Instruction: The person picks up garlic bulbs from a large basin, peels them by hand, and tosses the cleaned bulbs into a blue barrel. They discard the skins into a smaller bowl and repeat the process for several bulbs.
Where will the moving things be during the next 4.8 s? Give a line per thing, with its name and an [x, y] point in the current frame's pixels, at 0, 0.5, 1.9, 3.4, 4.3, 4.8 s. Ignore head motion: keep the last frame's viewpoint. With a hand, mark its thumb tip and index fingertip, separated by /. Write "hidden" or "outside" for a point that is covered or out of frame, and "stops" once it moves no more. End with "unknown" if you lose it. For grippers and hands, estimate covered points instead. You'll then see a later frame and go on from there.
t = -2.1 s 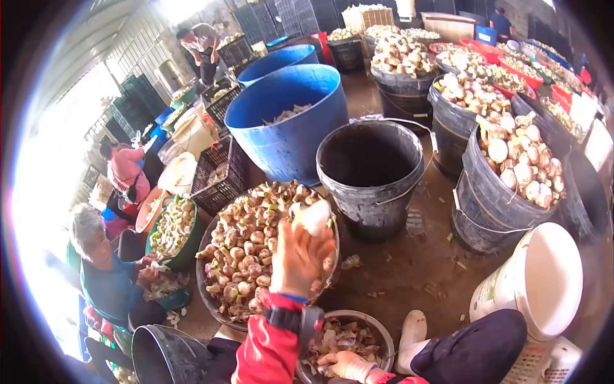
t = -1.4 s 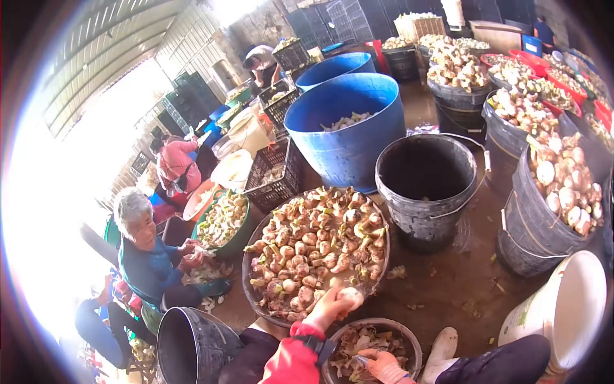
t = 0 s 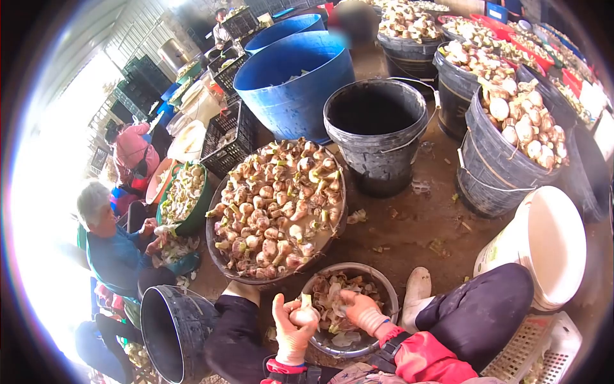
small metal knife: [336, 300] [333, 309] [337, 305] [318, 312] [343, 292] [318, 322]
garlic bulb: [303, 316] [315, 315] [321, 314] [310, 328] [317, 322] [305, 317]
left hand: [317, 323]/[281, 296] [325, 321]/[297, 296] [320, 323]/[315, 316] [287, 313]/[311, 306] [304, 338]/[309, 307] [290, 317]/[307, 308]
right hand: [351, 313]/[346, 296] [329, 310]/[323, 295] [333, 301]/[329, 293] [313, 319]/[307, 302] [340, 290]/[338, 279] [314, 321]/[311, 307]

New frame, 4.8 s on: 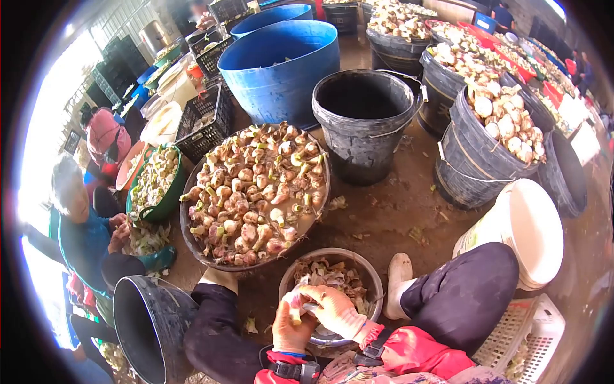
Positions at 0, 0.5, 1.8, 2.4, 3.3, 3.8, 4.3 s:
garlic bulb: [296, 302] [306, 308] [272, 75] hidden hidden hidden hidden
garlic bulb: hidden hidden hidden hidden [312, 305] [327, 294] [303, 295]
left hand: [281, 303]/[297, 293] [311, 311]/[311, 302] [263, 108]/[272, 109] [309, 183]/[304, 177] [322, 321]/[310, 295] [325, 310]/[316, 296] [286, 302]/[285, 282]
right hand: [307, 306]/[302, 291] [319, 299]/[311, 286] [317, 291]/[318, 293] [327, 279]/[323, 275] [317, 296]/[311, 295] [333, 283]/[327, 279] [320, 296]/[309, 288]

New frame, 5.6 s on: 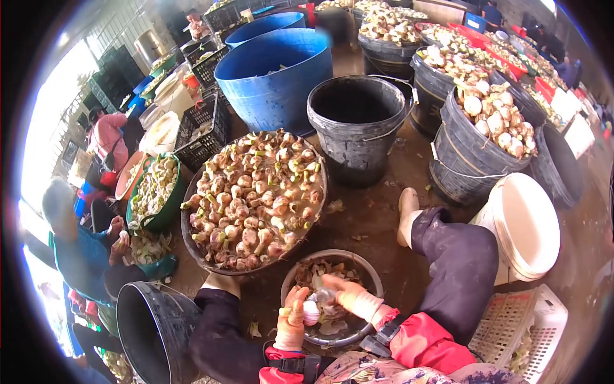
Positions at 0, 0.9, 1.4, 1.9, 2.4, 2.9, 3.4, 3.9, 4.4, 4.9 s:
small metal knife: [324, 292] [329, 280] [327, 280] [330, 280] [326, 288] [324, 294] [350, 270] [323, 295] [325, 294] [323, 289]
garlic bulb: [309, 311] [291, 299] [283, 59] hidden hidden hidden hidden hidden hidden hidden
garlic bulb: hidden hidden hidden [277, 200] [305, 281] [312, 298] [305, 306] [307, 300] stops
left hand: [298, 303]/[302, 291] [271, 293]/[284, 289] [269, 131]/[270, 131] [280, 206]/[278, 195] [293, 277]/[294, 265] [320, 304]/[305, 291] [311, 316]/[296, 298] [317, 306]/[300, 298] [315, 308]/[296, 299] [295, 301]/[296, 293]
right hand: [334, 295]/[324, 279] [338, 296]/[328, 285] [322, 281]/[320, 277] [331, 279]/[325, 273] [325, 291]/[318, 275] [321, 291]/[316, 275] [348, 271]/[349, 256] [322, 294]/[316, 275] [322, 293]/[319, 272] [322, 290]/[316, 277]

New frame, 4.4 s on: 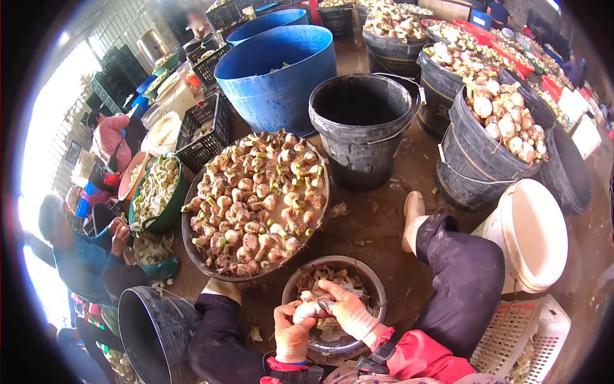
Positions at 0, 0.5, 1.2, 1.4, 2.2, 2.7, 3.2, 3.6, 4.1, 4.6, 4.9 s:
small metal knife: [325, 305] [324, 300] [391, 254] [394, 251] [333, 299] [323, 310] [324, 307] [324, 305] [312, 326] [309, 328] [320, 312]
garlic bulb: [306, 312] [304, 309] [334, 311] [332, 308] [321, 294] [307, 307] [311, 314] [310, 312] [299, 314] [301, 310] [308, 314]
left hand: [315, 321]/[295, 310] [294, 314]/[295, 303] [292, 299]/[290, 294] [343, 281]/[338, 276] [316, 292]/[319, 284] [316, 314]/[310, 304] [319, 317]/[313, 315] [296, 319]/[310, 305] [280, 310]/[296, 301] [281, 313]/[289, 296] [298, 316]/[308, 303]
right hand: [322, 304]/[320, 282] [323, 302]/[316, 287] [386, 250]/[387, 237] [392, 251]/[396, 236] [329, 300]/[323, 280] [319, 308]/[315, 290] [315, 313]/[306, 302] [319, 303]/[315, 291] [312, 319]/[304, 311] [308, 321]/[304, 289] [317, 309]/[313, 291]

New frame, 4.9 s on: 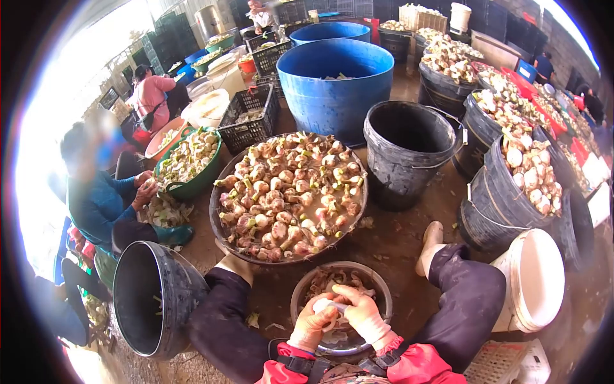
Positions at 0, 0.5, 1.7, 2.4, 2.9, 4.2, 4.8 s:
small metal knife: [339, 307] [341, 297] [346, 285] [350, 297] [333, 307] [342, 299] [348, 295]
garlic bulb: hidden hidden [313, 265] [334, 296] [317, 298] [330, 307] [304, 292]
left hand: [321, 305]/[330, 296] [122, 269]/[114, 257] [304, 265]/[304, 253] [338, 298]/[327, 279] [296, 276]/[310, 280] [326, 300]/[322, 292] [288, 291]/[303, 289]
right hand: [337, 303]/[337, 286] [342, 298]/[336, 288] [345, 283]/[344, 273] [348, 297]/[344, 281] [331, 307]/[326, 299] [339, 299]/[338, 282] [346, 294]/[346, 282]

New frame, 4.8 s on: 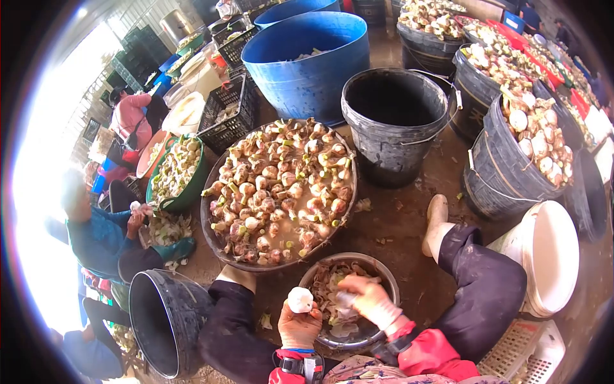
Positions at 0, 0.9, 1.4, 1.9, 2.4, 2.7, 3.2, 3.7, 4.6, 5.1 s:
small metal knife: [345, 299] [342, 296] [344, 293] [346, 281] [340, 297] [340, 297] [322, 315] [356, 281] [335, 303] [336, 296]
garlic bulb: [300, 300] [295, 69] hidden hidden hidden hidden hidden hidden hidden hidden
garlic bulb: hidden hidden hidden [321, 275] [330, 304] [318, 299] [312, 300] [309, 305] [323, 308] [323, 303]
left hand: [283, 301]/[299, 296] [275, 102]/[283, 101] [307, 226]/[316, 220] [309, 271]/[311, 263] [339, 310]/[324, 290] [303, 299]/[310, 286] [285, 278]/[305, 280] [289, 294]/[306, 294] [320, 305]/[314, 291] [314, 300]/[313, 294]
right hand: [342, 298]/[342, 285] [338, 293]/[336, 286] [340, 289]/[341, 283] [342, 280]/[341, 266] [336, 295]/[334, 280] [336, 295]/[330, 280] [322, 315]/[317, 311] [353, 283]/[350, 275] [332, 302]/[330, 283] [335, 295]/[331, 278]

